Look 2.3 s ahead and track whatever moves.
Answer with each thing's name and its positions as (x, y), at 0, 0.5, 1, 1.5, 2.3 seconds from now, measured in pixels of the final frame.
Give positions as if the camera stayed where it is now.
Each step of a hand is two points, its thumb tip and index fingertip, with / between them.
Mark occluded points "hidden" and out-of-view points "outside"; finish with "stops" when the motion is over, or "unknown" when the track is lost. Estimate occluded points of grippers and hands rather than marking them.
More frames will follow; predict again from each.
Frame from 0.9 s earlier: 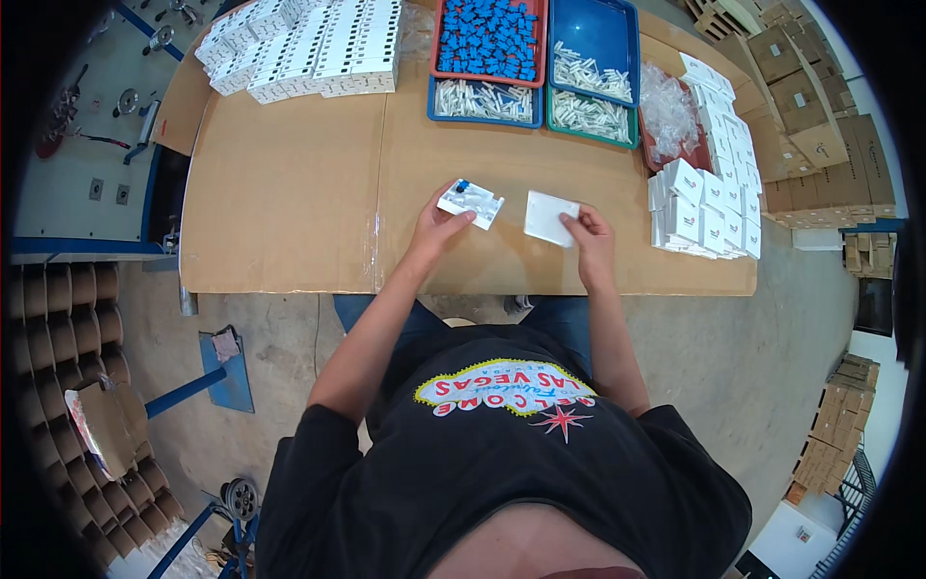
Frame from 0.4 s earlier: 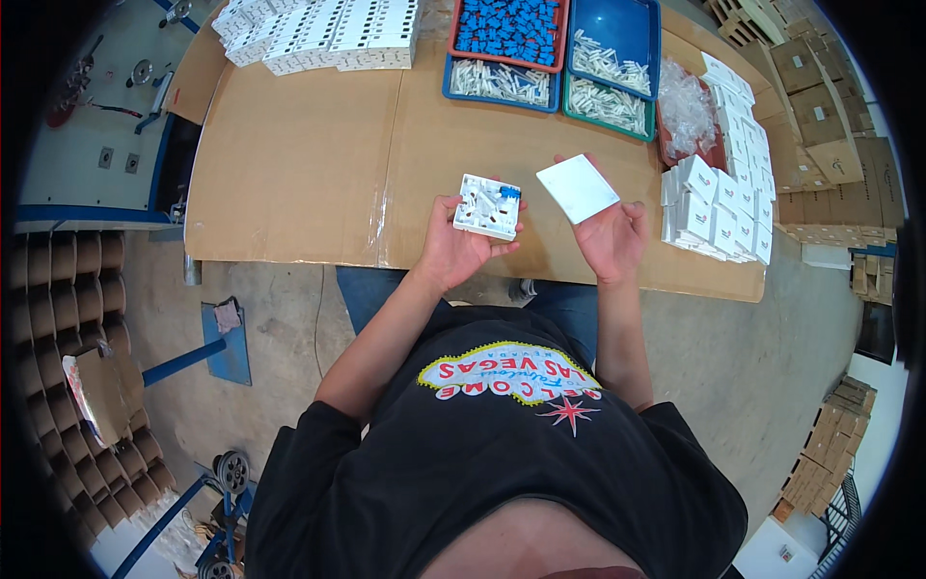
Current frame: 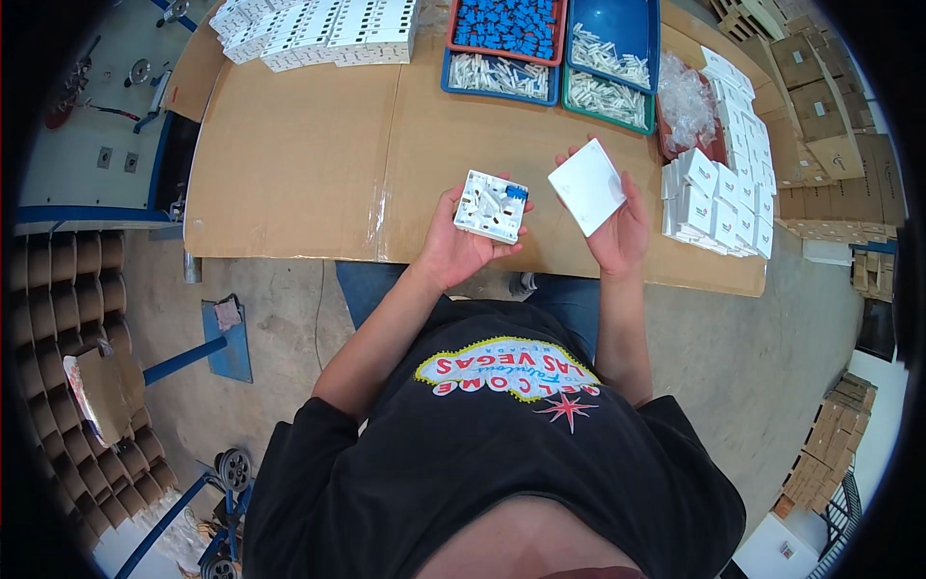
white square plastic cover: (587, 187) (577, 184) (574, 193) (523, 205) (500, 217)
left hand: (463, 184)/(510, 177) (475, 196)/(514, 185) (492, 222)/(508, 197) (469, 186)/(512, 190) (474, 193)/(511, 198)
right hand: (627, 180)/(586, 142) (620, 177)/(574, 148) (615, 176)/(568, 154) (509, 228)/(512, 182) (493, 249)/(482, 202)

